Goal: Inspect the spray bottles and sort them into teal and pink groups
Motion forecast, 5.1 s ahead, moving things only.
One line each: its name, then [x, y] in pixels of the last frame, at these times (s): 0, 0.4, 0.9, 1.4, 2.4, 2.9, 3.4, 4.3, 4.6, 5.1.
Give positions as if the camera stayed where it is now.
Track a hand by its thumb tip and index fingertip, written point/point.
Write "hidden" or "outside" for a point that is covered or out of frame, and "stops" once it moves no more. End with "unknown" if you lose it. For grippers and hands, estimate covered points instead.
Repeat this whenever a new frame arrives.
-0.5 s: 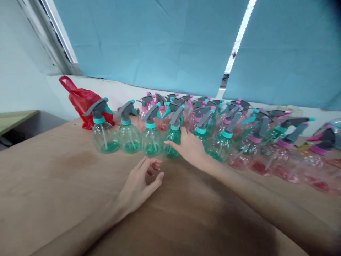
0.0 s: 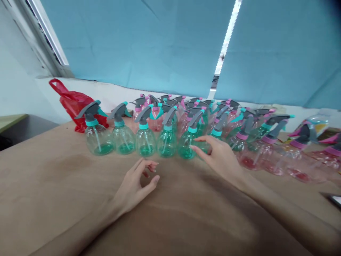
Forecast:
teal spray bottle with grey trigger head: [190, 139] [190, 138] [197, 166] [233, 205] [241, 177] stops
left hand: [156, 175]/[156, 168] [159, 185]/[164, 174] [190, 166]/[181, 150] [241, 180]/[236, 166] [234, 164]/[240, 162] [237, 162]/[240, 151] [237, 162]/[239, 148] [237, 163]/[240, 149] [239, 163]/[241, 150] [235, 165]/[242, 157]
right hand: [193, 147]/[195, 142] [184, 138]/[194, 128] [193, 169]/[197, 156] [226, 236]/[218, 191] [233, 198]/[221, 171] [233, 195]/[221, 171] stops

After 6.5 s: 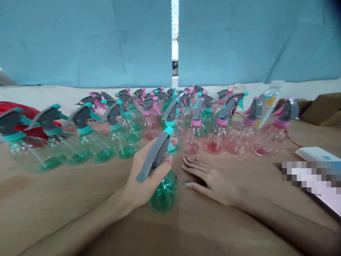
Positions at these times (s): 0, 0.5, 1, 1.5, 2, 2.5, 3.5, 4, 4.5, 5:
left hand: [171, 157]/[176, 145] [171, 158]/[175, 146] [172, 158]/[176, 145] [169, 161]/[173, 157] [169, 160]/[167, 161] [171, 158]/[175, 149] [171, 158]/[174, 153] [168, 161]/[172, 157] [171, 159]/[176, 150] [171, 159]/[175, 151]

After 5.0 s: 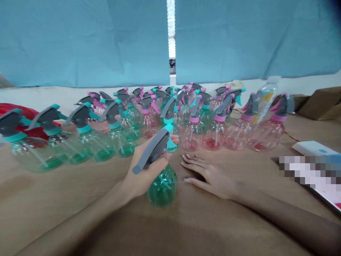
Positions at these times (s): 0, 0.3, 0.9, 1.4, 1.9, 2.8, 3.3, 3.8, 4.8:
teal spray bottle with grey trigger head: [161, 171] [161, 171] [160, 172] [160, 172] [153, 172] [143, 142] [143, 136] [143, 132] [143, 132]
teal spray bottle with grey trigger head: [168, 123] [168, 123] [168, 123] [168, 123] [168, 123] [168, 123] [168, 123] [168, 123] [165, 148]
left hand: [170, 155]/[173, 147] [169, 154]/[176, 139] unknown
right hand: [188, 182]/[181, 163] [188, 182]/[181, 163] [188, 182]/[182, 163] [187, 182]/[181, 164] [165, 194]/[163, 160] [136, 149]/[150, 132] [137, 141]/[149, 129] [157, 142]/[160, 135] [163, 156]/[174, 141]

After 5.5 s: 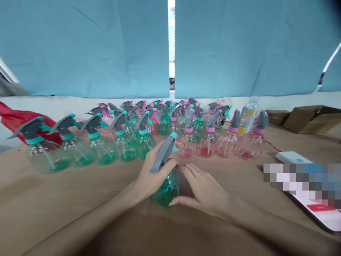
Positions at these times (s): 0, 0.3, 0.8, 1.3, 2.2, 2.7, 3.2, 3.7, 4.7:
teal spray bottle with grey trigger head: [166, 175] [166, 172] [167, 171] [164, 172] [165, 168] stops
left hand: [176, 159]/[180, 148] [173, 157]/[179, 151] [173, 160]/[177, 156] [169, 161]/[174, 159] [171, 159]/[175, 151] [172, 157]/[177, 145] [172, 158]/[176, 150] [172, 157]/[170, 156] [169, 157]/[170, 153]
right hand: [172, 203]/[173, 168] [186, 194]/[182, 168] [188, 194]/[182, 168] unknown

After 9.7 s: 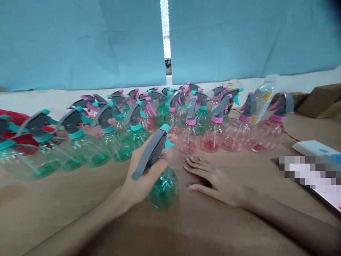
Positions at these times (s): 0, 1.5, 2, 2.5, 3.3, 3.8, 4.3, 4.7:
left hand: [167, 156]/[172, 146] [165, 155]/[164, 156] [166, 155]/[168, 156] [165, 158]/[173, 151] [169, 155]/[174, 141] [168, 157]/[176, 153] unknown

